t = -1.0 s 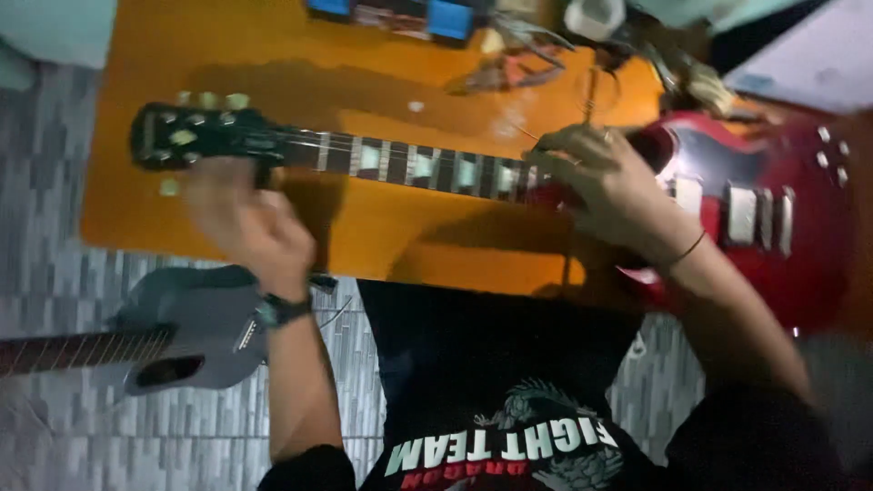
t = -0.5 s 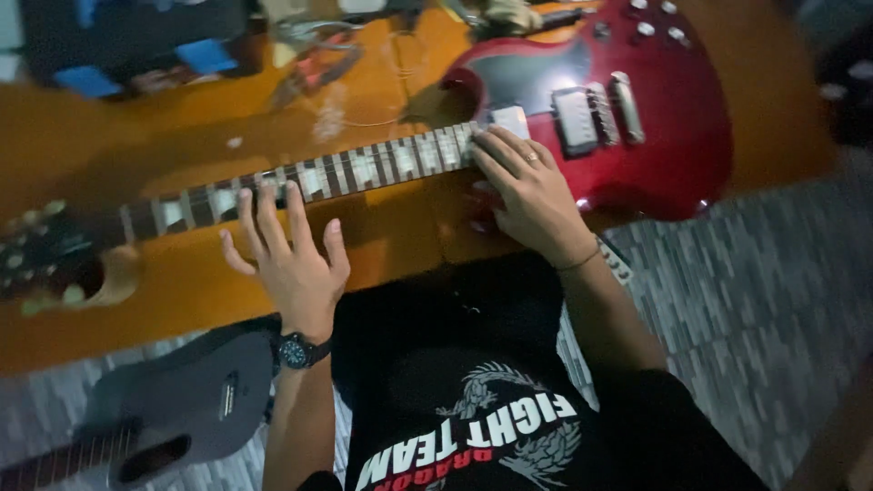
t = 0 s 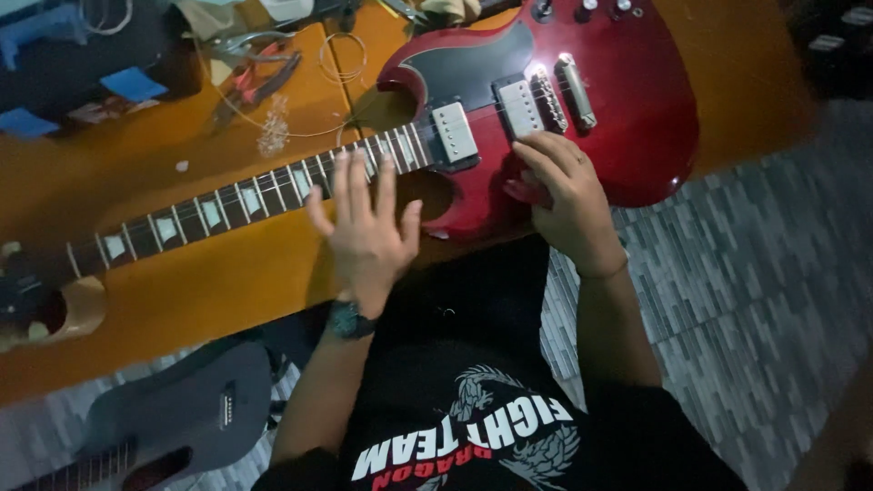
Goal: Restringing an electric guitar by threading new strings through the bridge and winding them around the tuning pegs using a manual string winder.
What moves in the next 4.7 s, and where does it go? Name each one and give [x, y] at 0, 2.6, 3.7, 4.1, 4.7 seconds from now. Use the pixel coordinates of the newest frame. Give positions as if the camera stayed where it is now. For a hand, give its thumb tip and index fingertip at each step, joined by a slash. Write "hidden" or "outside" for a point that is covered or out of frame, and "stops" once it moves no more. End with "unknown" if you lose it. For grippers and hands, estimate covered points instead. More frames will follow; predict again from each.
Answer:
red string winder: [525, 191] hidden hidden [178, 178] [178, 178]
thin metal guitar string: hidden hidden [292, 260] [310, 250] [393, 282]
left hand: [414, 199]/[383, 159] [268, 275]/[266, 275] [272, 267]/[273, 258] [287, 257]/[291, 244] [386, 271]/[375, 258]

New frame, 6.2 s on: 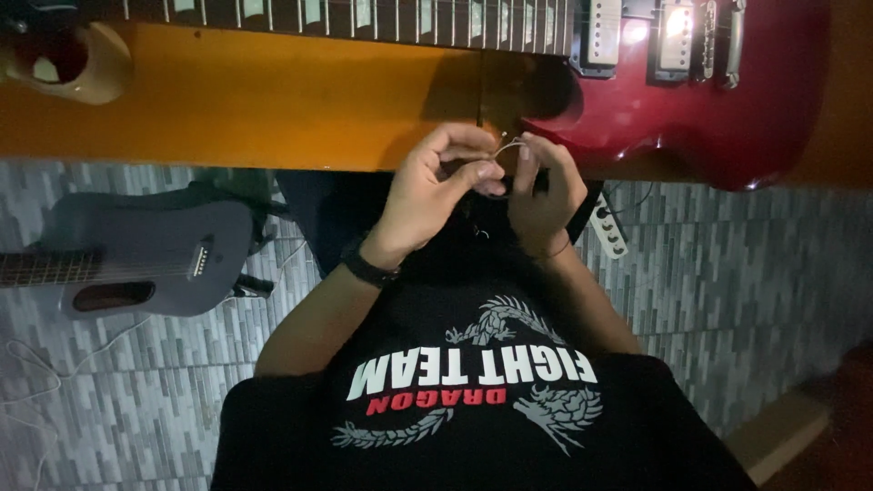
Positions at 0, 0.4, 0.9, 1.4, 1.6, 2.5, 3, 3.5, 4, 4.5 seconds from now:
thin metal guitar string: [507, 161] [495, 175] [483, 178] [521, 154] [495, 161] [464, 147] [486, 145] [482, 169] [472, 199] [449, 210]
left hand: [491, 165]/[491, 136] [477, 176]/[488, 168] [469, 158]/[449, 136] [482, 199]/[476, 173] [480, 178]/[482, 161] [445, 140]/[455, 147] [464, 155]/[469, 159] [452, 158]/[455, 153] [386, 128]/[414, 129] [362, 170]/[357, 153]
right hand: [527, 142]/[523, 132] [505, 149]/[502, 146] [498, 157]/[494, 148] [551, 131]/[553, 116] [514, 142]/[513, 125] [493, 166]/[488, 169] [519, 141]/[508, 127] [576, 124]/[558, 119] [567, 146]/[553, 143] [555, 192]/[532, 202]

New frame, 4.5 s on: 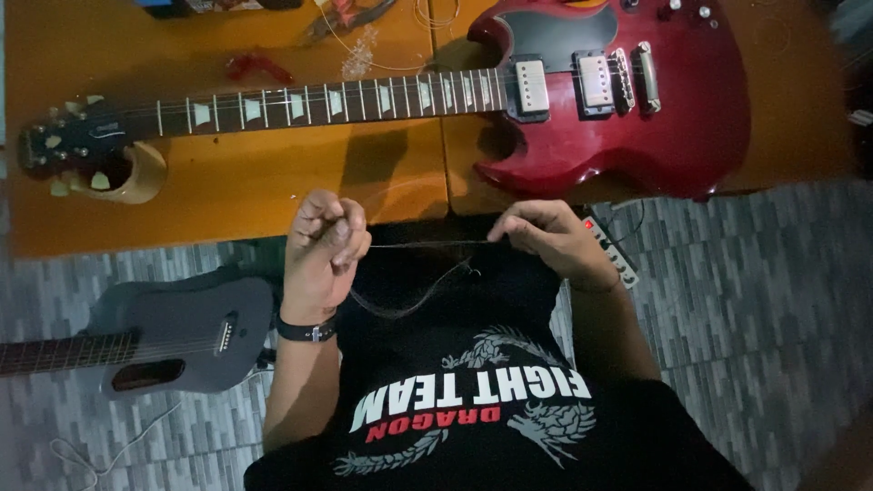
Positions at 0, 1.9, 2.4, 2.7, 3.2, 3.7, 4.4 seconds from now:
thin metal guitar string: [423, 245] [477, 269] [717, 106] [677, 82] [650, 86] [647, 81] [654, 75]
left hand: [347, 223]/[341, 209] [455, 262]/[455, 262] [579, 272]/[580, 267] [598, 245]/[606, 235] [628, 109]/[627, 62] [627, 101]/[626, 84] [632, 67]/[632, 65]

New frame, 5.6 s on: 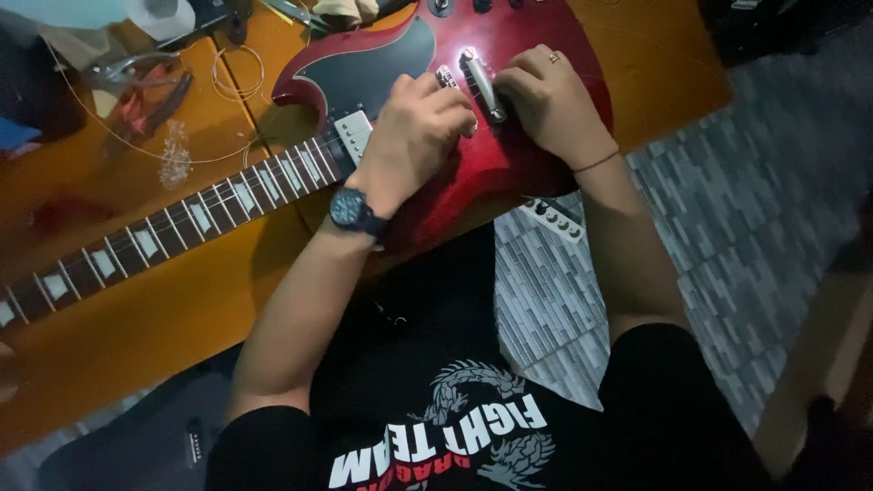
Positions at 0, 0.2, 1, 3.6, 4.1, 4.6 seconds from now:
thin metal guitar string: [484, 90] [481, 90] [446, 106] [231, 203] [200, 219] [75, 293]
left hand: [465, 116]/[469, 126] [454, 91]/[478, 91] [396, 114]/[413, 116] unknown
right hand: [503, 85]/[500, 83] [505, 83]/[501, 81] [518, 77]/[503, 76] [499, 99]/[471, 89] [470, 122]/[443, 104] [279, 207]/[276, 207]

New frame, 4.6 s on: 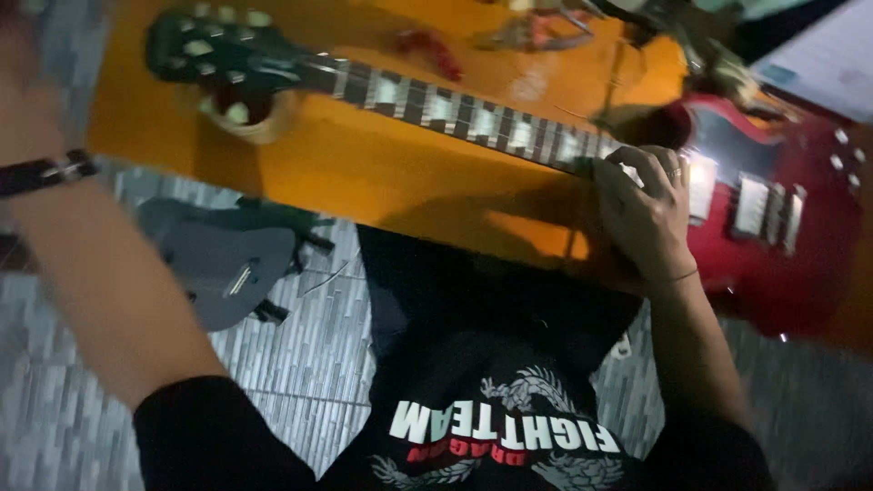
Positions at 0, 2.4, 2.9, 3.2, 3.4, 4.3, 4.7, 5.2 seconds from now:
thin metal guitar string: [382, 102] [203, 60] [201, 58] [187, 57] [189, 55] [224, 60] stops
right hand: [603, 174]/[599, 172] [230, 37]/[260, 47] [246, 32]/[237, 31] [198, 45]/[214, 49] [200, 60]/[216, 56] [252, 66]/[239, 57] [262, 62]/[269, 61] [259, 56]/[268, 60]

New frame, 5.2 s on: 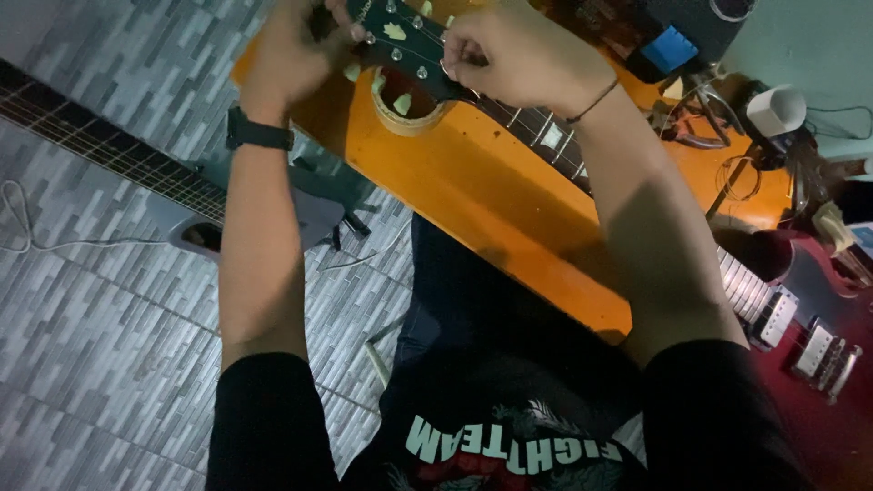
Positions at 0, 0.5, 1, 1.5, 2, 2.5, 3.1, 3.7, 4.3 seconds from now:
red string winder: [577, 96] [577, 96] [577, 96] [577, 96] [576, 49] [351, 122] [302, 39] [316, 62] [323, 80]
thin metal guitar string: [412, 53] [411, 54] [405, 46] [437, 66] [418, 58] [444, 76] hidden hidden [404, 47]
left hand: [355, 33]/[348, 34] [352, 32]/[345, 38] [351, 29]/[347, 27] [351, 46]/[343, 26] [343, 45]/[345, 33] [280, 11]/[284, 32] [313, 50]/[296, 21] [365, 64]/[341, 69] [351, 113]/[338, 114]
right hand: [449, 66]/[453, 71] [454, 65]/[448, 68] [438, 57]/[431, 42] [597, 58]/[601, 74] [582, 56]/[556, 55] [352, 122]/[352, 8] [289, 40]/[326, 49] [358, 20]/[352, 28] outside/[394, 22]

